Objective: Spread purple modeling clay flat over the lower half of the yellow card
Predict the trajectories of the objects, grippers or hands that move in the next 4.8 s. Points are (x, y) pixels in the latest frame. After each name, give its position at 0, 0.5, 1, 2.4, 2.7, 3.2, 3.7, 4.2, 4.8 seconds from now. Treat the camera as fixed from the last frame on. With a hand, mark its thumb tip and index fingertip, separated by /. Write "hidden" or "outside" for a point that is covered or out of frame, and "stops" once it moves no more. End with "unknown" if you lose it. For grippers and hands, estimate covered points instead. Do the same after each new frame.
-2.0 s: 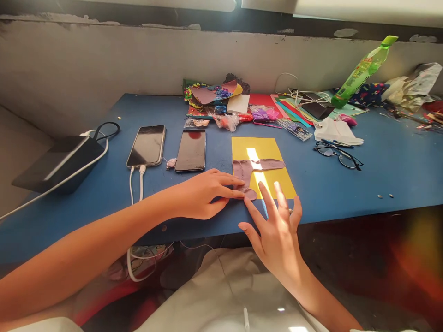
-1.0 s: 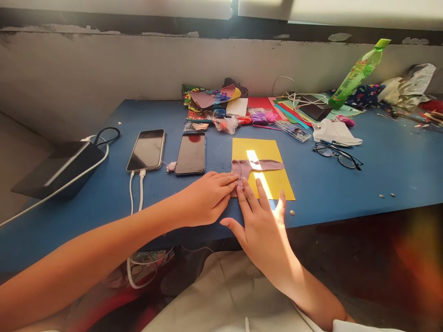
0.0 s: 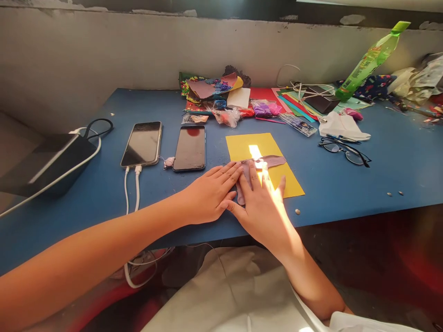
purple modeling clay: (246, 173) (247, 174) (246, 173) (248, 180) stops
left hand: (235, 193)/(242, 171) (238, 195)/(242, 172) (238, 195)/(242, 172) (230, 168)/(241, 166) (237, 164)/(252, 156) (237, 168)/(256, 164) (234, 174)/(258, 169) (241, 173)/(261, 165) (243, 177)/(268, 164)
right hand: (222, 195)/(237, 167) (230, 192)/(240, 169) (238, 188)/(244, 166) (272, 172)/(249, 157) (261, 172)/(240, 164) (263, 186)/(243, 174) (267, 191)/(244, 179) (272, 182)/(244, 172) (279, 186)/(247, 160)

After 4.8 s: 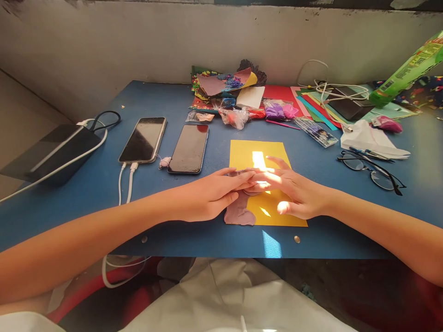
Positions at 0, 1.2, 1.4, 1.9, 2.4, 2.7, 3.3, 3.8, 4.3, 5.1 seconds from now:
yellow card: (262, 180) (262, 179) (262, 179) (262, 178) (259, 167) (255, 151) (259, 158) (253, 163) (256, 161) (253, 166)
purple modeling clay: (242, 197) (243, 186) (243, 187) (244, 185) (245, 176) (242, 166) (247, 169) (246, 175) stops
left hand: (237, 191)/(268, 180) (240, 226)/(260, 206) (241, 229)/(260, 212) (243, 228)/(264, 221) (239, 207)/(254, 193) (239, 199)/(243, 184) (230, 206)/(247, 189) (235, 215)/(248, 194) (234, 214)/(249, 192) (235, 216)/(258, 200)
right hand: (276, 212)/(244, 173) (277, 220)/(259, 204) (279, 226)/(260, 207) (282, 241)/(259, 213) (279, 226)/(259, 202) (259, 216)/(257, 197) (253, 248)/(244, 206) (251, 243)/(246, 195) (255, 231)/(253, 193) (257, 206)/(258, 186)

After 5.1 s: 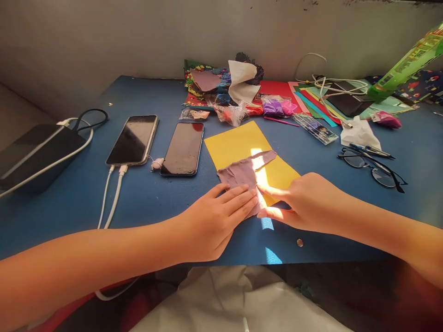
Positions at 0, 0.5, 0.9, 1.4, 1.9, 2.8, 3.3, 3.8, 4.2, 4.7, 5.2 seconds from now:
yellow card: (252, 166) (251, 168) (251, 167) (249, 166) (246, 167) (246, 168) (247, 168) (252, 179) (250, 181) (246, 183) (246, 184)
purple modeling clay: (243, 176) (243, 177) (243, 176) (242, 177) (244, 179) (245, 183) (246, 182) (238, 190) (235, 193) (230, 196) (234, 196)
left hand: (235, 221)/(259, 203) (241, 228)/(263, 204) (250, 230)/(260, 205) (251, 230)/(262, 202) (237, 208)/(246, 194) stops
right hand: (258, 209)/(258, 187) (267, 206)/(264, 182) (267, 205)/(269, 176) (265, 210)/(260, 169) (254, 209)/(240, 178) (250, 194)/(250, 170) (250, 190)/(257, 166) (283, 191)/(247, 157) (254, 200)/(233, 166) (251, 207)/(230, 166) (252, 210)/(232, 167)

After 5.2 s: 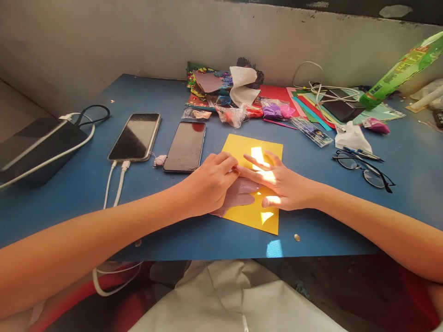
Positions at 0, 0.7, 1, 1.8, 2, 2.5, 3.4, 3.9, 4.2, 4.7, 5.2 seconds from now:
purple modeling clay: (235, 192) (235, 193) (235, 192) (236, 194) (236, 193) (235, 195) (237, 189) (236, 183) stops
left hand: (227, 177)/(236, 178) (229, 178)/(240, 182) (231, 180)/(241, 183) (236, 184)/(239, 187) (236, 185)/(239, 188) (237, 188)/(239, 193) (227, 193)/(238, 199) (228, 198)/(242, 201) (227, 200)/(240, 205) (225, 207)/(240, 210) (230, 210)/(244, 216)
right hand: (252, 206)/(233, 164) (253, 210)/(234, 166) (254, 212)/(234, 167) (254, 217)/(234, 168) (254, 217)/(235, 168) (254, 222)/(235, 170) (256, 230)/(238, 173) (258, 243)/(238, 177) (259, 247)/(239, 178) (262, 254)/(238, 181) (262, 260)/(237, 187)

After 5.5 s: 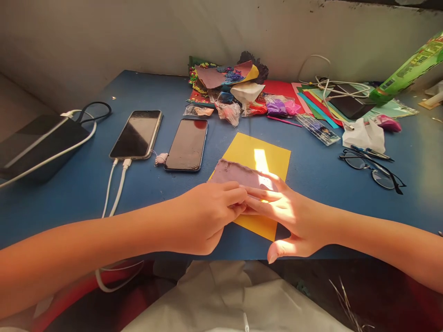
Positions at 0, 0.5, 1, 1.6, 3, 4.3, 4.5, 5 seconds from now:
purple modeling clay: (239, 180) (239, 181) (240, 182) (248, 196) (239, 200) (241, 202) (241, 201) (239, 194)
left hand: (230, 215)/(247, 222) (227, 218)/(256, 228) unknown
right hand: (263, 264)/(235, 193) (261, 262)/(231, 202) (264, 262)/(236, 202) (324, 220)/(278, 178) (275, 205)/(253, 169) (278, 208)/(252, 180) (279, 209)/(252, 185) (285, 216)/(255, 192)

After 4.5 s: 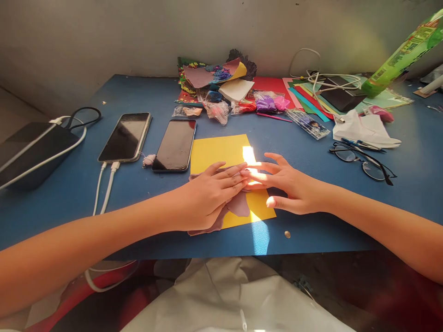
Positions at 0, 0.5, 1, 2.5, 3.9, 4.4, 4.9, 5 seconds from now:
purple modeling clay: (226, 198) (224, 191) (223, 186) (225, 203) (222, 196) (221, 189) stops
left hand: (229, 197)/(249, 186) (230, 209)/(253, 195) (226, 224)/(253, 206) (224, 185)/(241, 179) (232, 220)/(251, 202) (233, 232)/(252, 218) (231, 239)/(259, 219) (231, 239)/(260, 222)
right hand: (262, 205)/(237, 182) (267, 211)/(239, 189) (271, 225)/(245, 200) (251, 212)/(231, 169) (260, 233)/(229, 186) (259, 245)/(231, 195) (260, 241)/(229, 204) (261, 244)/(229, 207)

